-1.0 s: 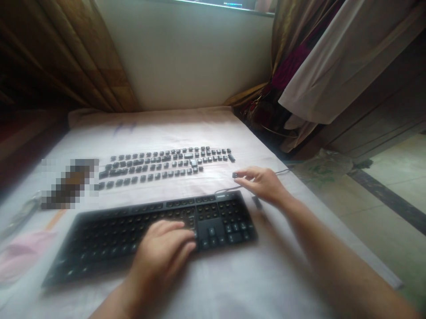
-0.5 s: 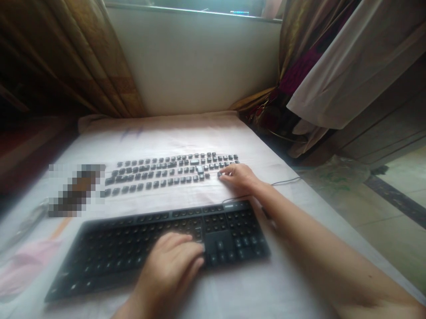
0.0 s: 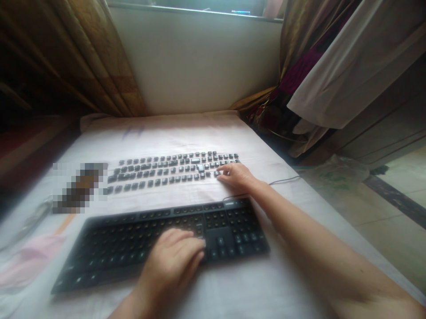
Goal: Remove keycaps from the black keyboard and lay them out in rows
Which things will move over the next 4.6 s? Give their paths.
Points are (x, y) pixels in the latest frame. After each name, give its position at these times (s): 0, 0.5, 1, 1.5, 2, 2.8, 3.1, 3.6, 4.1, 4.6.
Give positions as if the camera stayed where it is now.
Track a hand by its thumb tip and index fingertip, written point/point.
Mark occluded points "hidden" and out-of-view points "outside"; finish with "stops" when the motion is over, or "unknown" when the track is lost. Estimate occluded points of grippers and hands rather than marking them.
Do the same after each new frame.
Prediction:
black keyboard: (165, 243) (165, 243) (165, 243) (185, 249) (212, 253) (221, 238) stops
wire keycap puller with black handle: (267, 212) (267, 212) (274, 214) (340, 230) (348, 238) (167, 261) (149, 270) (116, 300) (105, 305) (111, 296)
left hand: (196, 251)/(204, 246) (197, 253)/(204, 249) (78, 260)/(78, 239) (76, 267)/(85, 245) (97, 279)/(114, 252) (129, 227)/(139, 220) (128, 225)/(139, 219) (129, 226)/(139, 220) (129, 226)/(138, 221) (133, 226)/(140, 221)
right hand: (219, 177)/(216, 171) (269, 199)/(270, 193) (271, 217)/(267, 210) (308, 210)/(313, 215) (306, 216)/(304, 211) (154, 263)/(171, 240) (150, 273)/(153, 260) (142, 297)/(127, 288) (136, 300)/(122, 292) (131, 295)/(128, 285)

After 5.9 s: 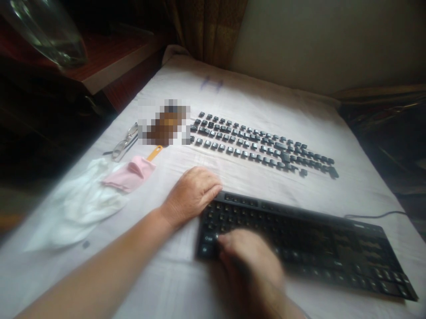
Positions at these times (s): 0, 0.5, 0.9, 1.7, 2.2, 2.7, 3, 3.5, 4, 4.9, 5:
wire keycap puller with black handle: (240, 265) (262, 248) (277, 248) (273, 242) (272, 243) (271, 244) (271, 243) (276, 244) (289, 243) (282, 244) (282, 243)
wide black keycap: (210, 238) (225, 232) (240, 220) (180, 154) (183, 151) (184, 153) (183, 151) (182, 149) stops
left hand: (222, 187)/(222, 187) (222, 188)/(221, 188) (242, 223)/(227, 220) (176, 150)/(175, 150) (180, 152)/(183, 147) (186, 152)/(183, 151) (183, 151)/(184, 148) (181, 151)/(183, 143) stops
right hand: (230, 250)/(222, 252) (247, 241)/(244, 235) (261, 235)/(258, 229) (262, 234)/(261, 225) (261, 237)/(260, 227) (257, 237)/(256, 227) (258, 237)/(257, 228) (261, 237)/(259, 227) (267, 233)/(265, 226) (262, 234)/(260, 228) (262, 234)/(260, 228)

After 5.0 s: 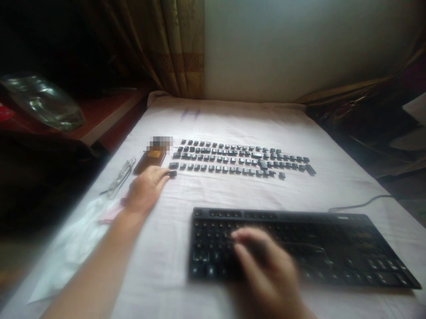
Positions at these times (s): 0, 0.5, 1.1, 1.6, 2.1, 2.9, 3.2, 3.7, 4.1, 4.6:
wire keycap puller with black handle: (258, 251) (258, 251) (258, 252) (258, 252) (257, 253) (256, 252) (257, 253) (257, 253) (254, 256) (242, 267)
left hand: (168, 177)/(169, 172) (166, 177)/(169, 170) (169, 175)/(169, 175) (168, 178)/(171, 173) (168, 178)/(171, 170) (165, 178)/(169, 178) (165, 178)/(169, 178) (164, 177)/(168, 177) (189, 186)/(188, 187) (200, 196)/(195, 200)
right hand: (241, 245)/(238, 239) (241, 246)/(238, 239) (241, 247)/(237, 240) (241, 247)/(238, 240) (241, 249)/(237, 241) (241, 249)/(238, 240) (241, 250)/(238, 241) (241, 249)/(238, 240) (239, 252)/(235, 246) (232, 264)/(225, 260)

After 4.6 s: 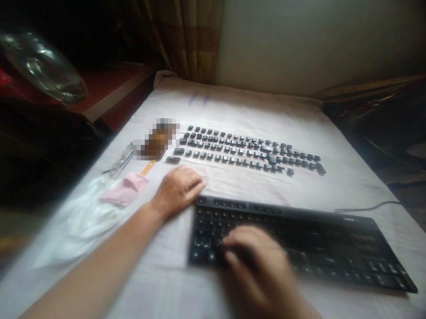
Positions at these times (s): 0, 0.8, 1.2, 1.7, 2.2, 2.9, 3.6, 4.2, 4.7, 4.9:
wire keycap puller with black handle: (245, 255) (231, 256) (244, 247) (242, 244) (236, 255) (235, 280) (230, 277) (253, 275) (255, 289) (251, 286)
left hand: (205, 184)/(199, 187) (210, 191)/(208, 191) (211, 193)/(208, 192) (211, 193)/(207, 192) (211, 193)/(208, 192) (211, 193)/(208, 192) (211, 193)/(207, 191) (211, 194)/(208, 192) (230, 225)/(220, 223) (232, 239)/(226, 243)
right hand: (234, 252)/(228, 247) (226, 248)/(219, 247) (232, 247)/(226, 243) (231, 244)/(226, 242) (227, 246)/(223, 242) (223, 260)/(221, 260) (223, 252)/(214, 247) (233, 260)/(223, 253) (240, 264)/(231, 250) (240, 263)/(230, 253)

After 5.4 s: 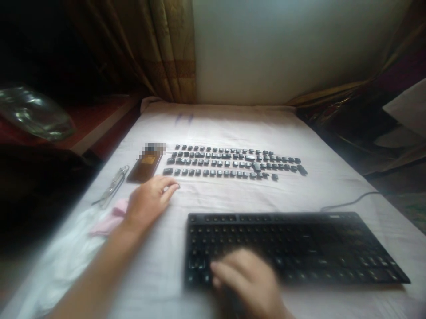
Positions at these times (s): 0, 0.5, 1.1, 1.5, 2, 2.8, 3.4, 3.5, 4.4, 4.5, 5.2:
wire keycap puller with black handle: (230, 298) (238, 301) (250, 292) (251, 292) (264, 276) (249, 269) (238, 281) (237, 279) (255, 272) (254, 276) (250, 284)
left hand: (177, 185)/(178, 187) (176, 178)/(174, 179) (168, 181)/(173, 177) (166, 173)/(178, 173) (164, 181)/(174, 177) (191, 244)/(189, 215) (190, 241)/(192, 215) (190, 240)/(192, 215) (190, 240)/(192, 214) (189, 240)/(191, 214) (221, 273)/(223, 265)
right hand: (220, 275)/(213, 270) (224, 281)/(218, 273) (235, 274)/(225, 266) (235, 273)/(225, 267) (247, 263)/(240, 261) (235, 263)/(230, 266) (228, 271)/(223, 274) (228, 270)/(221, 274) (239, 264)/(231, 269) (242, 262)/(234, 267) (234, 275)/(223, 280)

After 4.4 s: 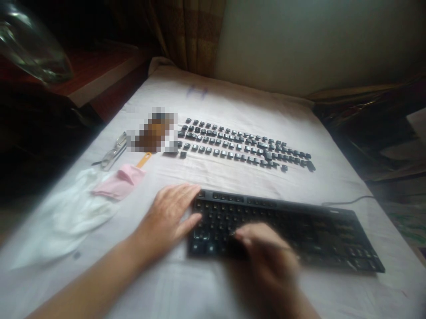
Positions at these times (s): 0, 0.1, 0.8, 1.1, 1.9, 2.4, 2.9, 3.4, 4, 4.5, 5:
wire keycap puller with black handle: (265, 247) (264, 251) (263, 257) (266, 267) (268, 256) (267, 259) (271, 265) (273, 265) (277, 265) stops
small black keycap: hidden hidden (231, 245) (229, 245) (230, 244) (192, 179) (191, 153) (189, 152) (190, 153) stops
left hand: (196, 213)/(199, 190) (195, 213)/(199, 190) (229, 245)/(230, 239) (224, 242)/(225, 236) (223, 249)/(232, 237) (190, 184)/(187, 179) (190, 153)/(189, 155) (188, 153)/(188, 151) (188, 155)/(189, 153) (188, 158)/(190, 152) (182, 159)/(182, 153)
right hand: (247, 240)/(241, 242) (250, 238)/(245, 241) (246, 248)/(237, 251) (247, 253)/(238, 259) (247, 250)/(243, 254) (247, 250)/(245, 256) (252, 252)/(249, 256) (255, 253)/(252, 256) (258, 252)/(254, 254) stops

